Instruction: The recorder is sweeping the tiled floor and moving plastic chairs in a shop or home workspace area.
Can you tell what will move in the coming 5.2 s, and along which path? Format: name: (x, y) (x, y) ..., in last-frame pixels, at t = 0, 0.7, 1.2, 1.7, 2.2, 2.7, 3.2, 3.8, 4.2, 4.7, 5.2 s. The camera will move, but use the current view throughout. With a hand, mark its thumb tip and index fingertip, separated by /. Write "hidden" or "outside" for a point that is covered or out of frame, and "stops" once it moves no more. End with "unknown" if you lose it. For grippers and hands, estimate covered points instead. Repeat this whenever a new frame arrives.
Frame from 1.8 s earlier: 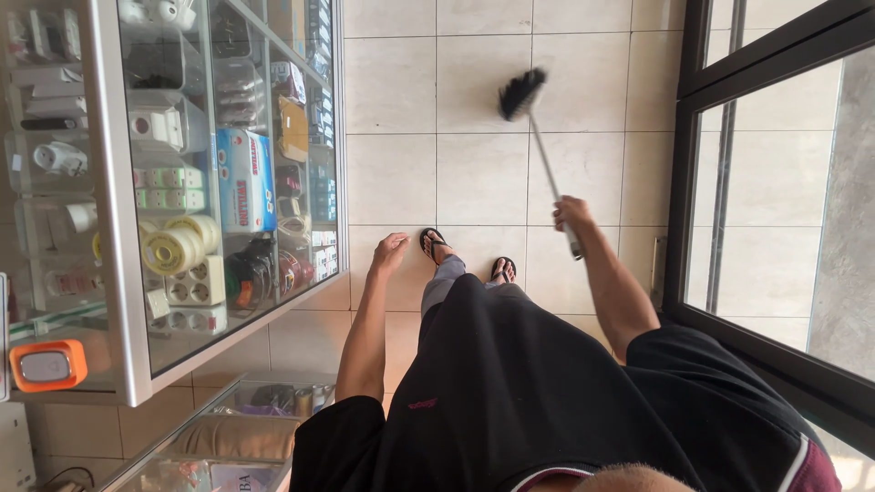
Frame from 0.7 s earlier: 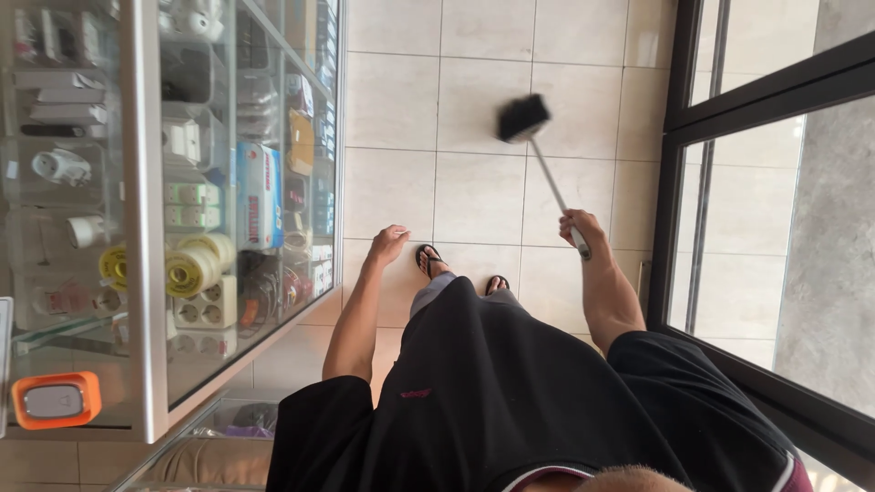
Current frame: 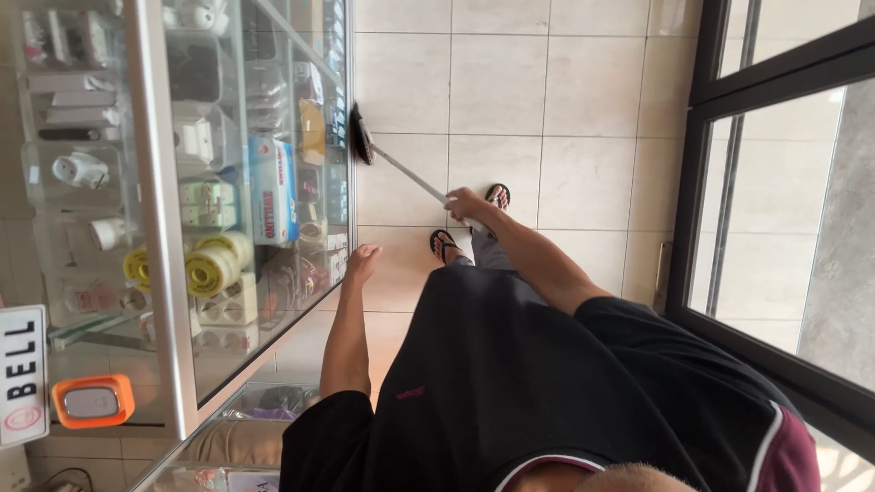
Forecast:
broom with black bristles and grey handle: (417, 179) (584, 149) (420, 152) (493, 126) (576, 108) (446, 117) (520, 89) (482, 91) (406, 94) (548, 69) (395, 61)
left hand: (385, 242)/(379, 241) (407, 207)/(399, 204) (399, 216)/(392, 216) (407, 204)/(399, 204) (428, 161)/(420, 160) (410, 190)/(405, 193) (414, 154)/(408, 154) (410, 125)/(404, 126) (387, 118)/(385, 116) (372, 100)/(369, 103) (367, 90)/(364, 93)
right hand: (446, 211)/(441, 198) (583, 190)/(581, 193) (464, 196)/(456, 182) (527, 175)/(522, 163) (582, 153)/(579, 153) (472, 151)/(467, 152) (546, 121)/(544, 123) (510, 123)/(507, 117) (438, 127)/(431, 116) (552, 104)/(553, 109) (418, 88)/(419, 95)

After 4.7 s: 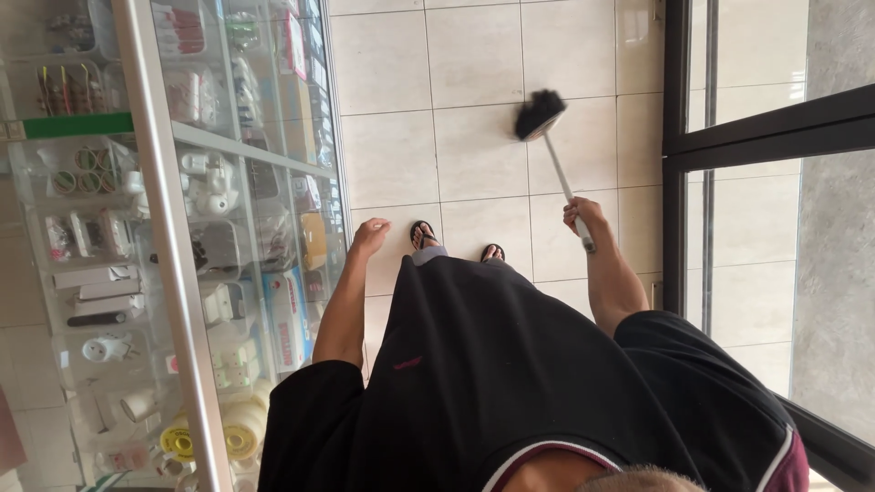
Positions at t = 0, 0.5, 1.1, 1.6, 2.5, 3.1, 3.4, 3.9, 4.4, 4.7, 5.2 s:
broom with black bristles and grey handle: (559, 168) (410, 174) (543, 160) (439, 142) (537, 134) (408, 115) (522, 104) (480, 104) (438, 103) (539, 88) (489, 87)
left hand: (395, 220)/(390, 219) (389, 212)/(385, 211) (379, 194)/(377, 192) (385, 189)/(383, 188) (392, 164)/(389, 163) (383, 179)/(382, 180) (388, 167)/(386, 167) (393, 157)/(390, 159) (399, 149)/(396, 153) (398, 138)/(396, 142) (402, 134)/(400, 138)
right hand: (566, 200)/(569, 206) (436, 199)/(436, 202) (548, 189)/(548, 194) (466, 175)/(462, 171) (541, 163)/(541, 164) (436, 157)/(428, 147) (537, 136)/(536, 140) (506, 140)/(501, 134) (469, 139)/(463, 127) (555, 115)/(554, 121) (517, 114)/(511, 112)

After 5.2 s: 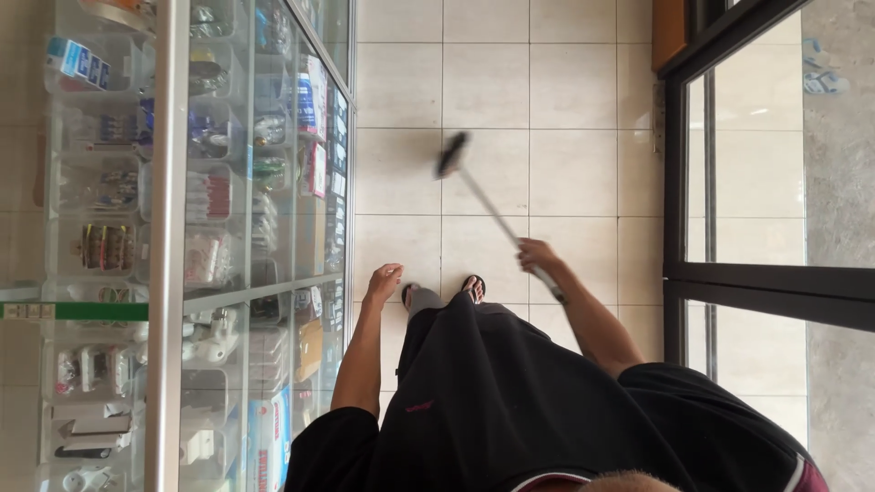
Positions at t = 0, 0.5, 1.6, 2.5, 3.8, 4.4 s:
broom with black bristles and grey handle: (494, 215) (435, 212) (404, 177) (464, 158) (467, 140) (458, 128)
left hand: (405, 262)/(404, 262) (394, 243)/(394, 242) (374, 200)/(373, 201) (375, 186)/(375, 188) (377, 167)/(377, 170) (380, 162)/(380, 167)
right hand: (519, 242)/(513, 238) (466, 245)/(453, 236) (429, 209)/(423, 196) (482, 190)/(480, 186) (484, 178)/(484, 167) (484, 153)/(483, 156)

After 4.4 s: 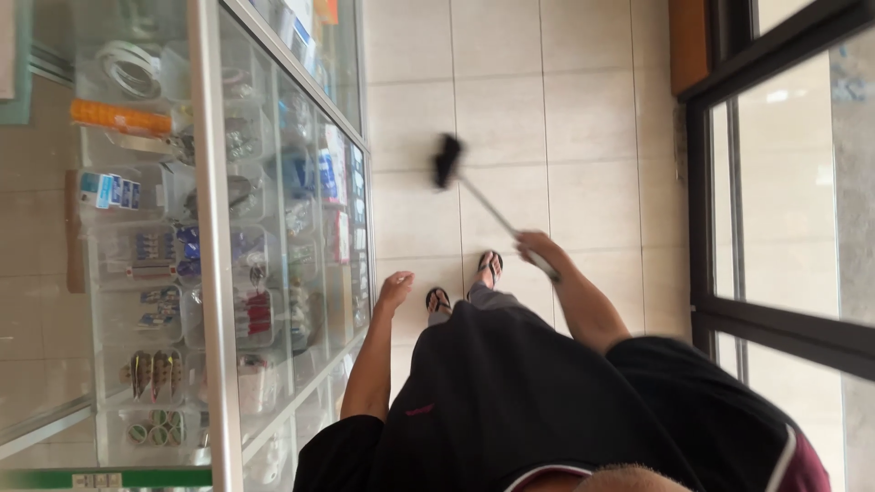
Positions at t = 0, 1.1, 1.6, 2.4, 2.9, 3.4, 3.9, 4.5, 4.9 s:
broom with black bristles and grey handle: (489, 208) (453, 198) (591, 187) (462, 169) (575, 168) (459, 152) (491, 149) (537, 151) (423, 117)
left hand: (419, 267)/(418, 266) (440, 250)/(437, 250) (443, 226)/(440, 228) (438, 200)/(434, 199) (421, 174)/(420, 175) (413, 167)/(411, 169) (411, 157)/(409, 160) (415, 136)/(415, 138) (408, 126)/(408, 129)
right hand: (518, 232)/(517, 235) (479, 224)/(476, 221) (606, 213)/(608, 218) (490, 198)/(484, 188) (579, 196)/(577, 201) (479, 193)/(476, 181) (506, 192)/(502, 183) (537, 183)/(537, 182) (441, 147)/(442, 141)

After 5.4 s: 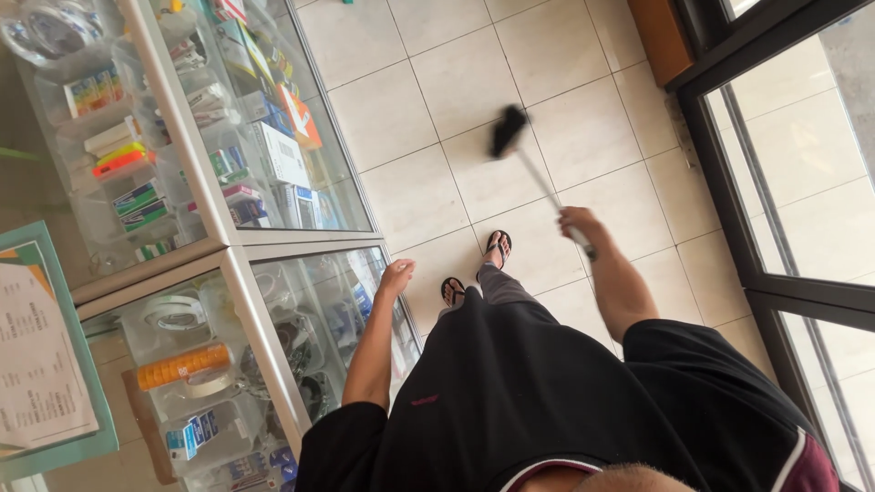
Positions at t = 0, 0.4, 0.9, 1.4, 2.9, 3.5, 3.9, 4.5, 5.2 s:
broom with black bristles and grey handle: (540, 182) (561, 187) (426, 224) (520, 191) (541, 170) (552, 162) (433, 169) (513, 143) (447, 148)
left hand: (420, 258)/(418, 256) (427, 249)/(425, 248) (420, 254)/(419, 253) (426, 244)/(424, 244) (439, 233)/(436, 233) (433, 206)/(430, 207) (410, 202)/(412, 203) (400, 187)/(402, 188) (397, 183)/(398, 184)
right hand: (558, 217)/(555, 211) (570, 214)/(570, 211) (454, 245)/(451, 235) (549, 216)/(549, 218) (570, 196)/(569, 202) (570, 193)/(566, 190) (459, 192)/(453, 181) (535, 173)/(535, 177) (476, 187)/(471, 172)

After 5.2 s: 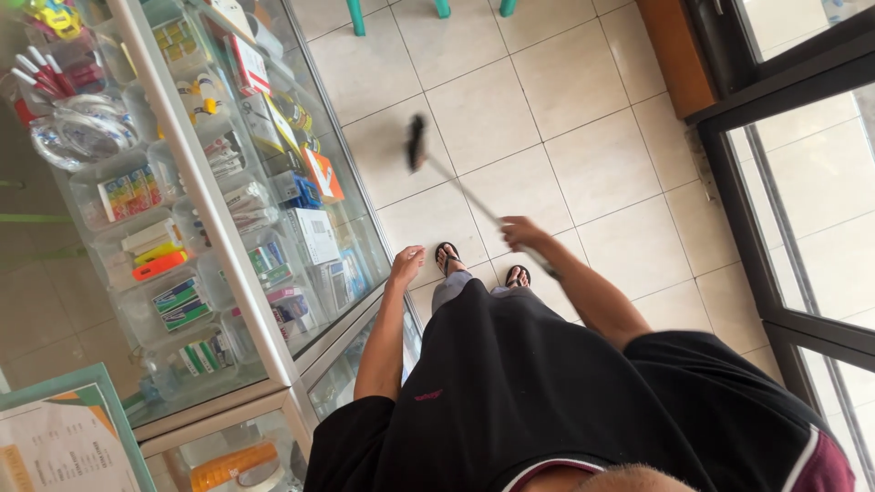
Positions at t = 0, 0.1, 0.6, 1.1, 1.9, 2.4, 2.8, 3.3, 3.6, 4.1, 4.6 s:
broom with black bristles and grey handle: (473, 198) (444, 207) (485, 183) (587, 211) (450, 204) (594, 211) (547, 202) (438, 229) (516, 193) (602, 202) (460, 160)
left hand: (427, 245)/(426, 243) (422, 245)/(422, 242) (410, 239)/(410, 238) (428, 222)/(428, 221) (414, 240)/(414, 237) (419, 233)/(416, 231) (432, 243)/(429, 240) (428, 257)/(427, 255) (425, 253)/(423, 250) (437, 228)/(434, 226) (420, 201)/(420, 201)
right hand: (503, 239)/(497, 221) (471, 239)/(464, 222) (512, 210)/(509, 208) (592, 239)/(591, 245) (477, 239)/(472, 225) (599, 245)/(598, 246) (564, 229)/(560, 238) (469, 259)/(461, 245) (545, 220)/(539, 221) (607, 233)/(604, 236) (488, 191)/(483, 189)

